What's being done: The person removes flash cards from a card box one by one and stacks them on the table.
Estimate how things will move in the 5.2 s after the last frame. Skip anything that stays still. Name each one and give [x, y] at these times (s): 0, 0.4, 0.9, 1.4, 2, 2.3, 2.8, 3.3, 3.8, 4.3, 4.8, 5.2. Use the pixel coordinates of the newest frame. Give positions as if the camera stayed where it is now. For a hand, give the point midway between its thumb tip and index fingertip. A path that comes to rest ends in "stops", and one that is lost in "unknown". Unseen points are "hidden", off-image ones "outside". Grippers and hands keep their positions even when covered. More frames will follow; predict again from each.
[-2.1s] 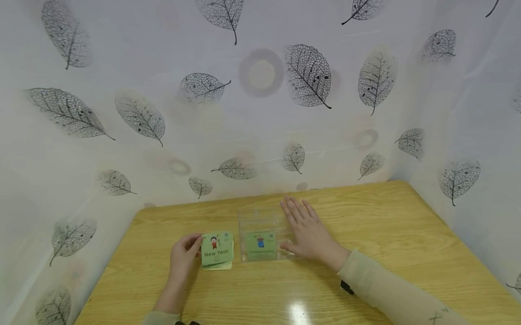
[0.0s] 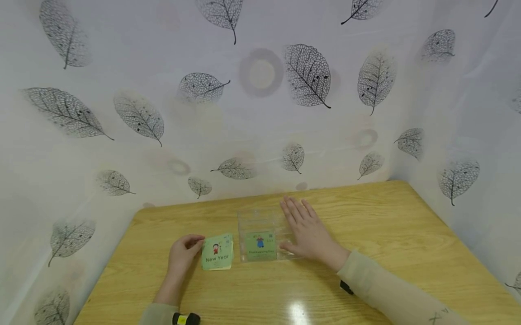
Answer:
left hand: [201, 241] [200, 240] [201, 238] [203, 238] [209, 237] [212, 238] [216, 239] [221, 238] [226, 238] [231, 238] [236, 236] [239, 236]

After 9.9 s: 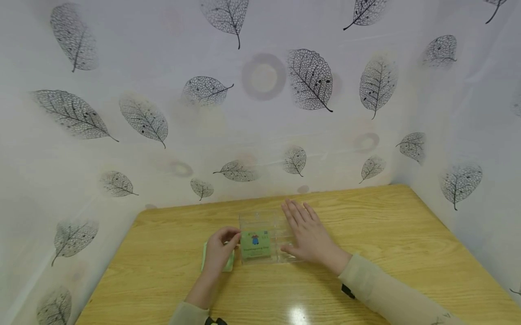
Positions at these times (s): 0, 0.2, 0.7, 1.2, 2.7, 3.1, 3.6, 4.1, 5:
green Thanksgiving Day flash card: [256, 245] [256, 245] [254, 243] [252, 243] [238, 247] [235, 249] [232, 249] [228, 250] [221, 250]
left hand: [240, 234] [240, 235] [239, 234] [236, 233] [222, 237] [219, 239] [215, 239] [211, 239] [205, 239]

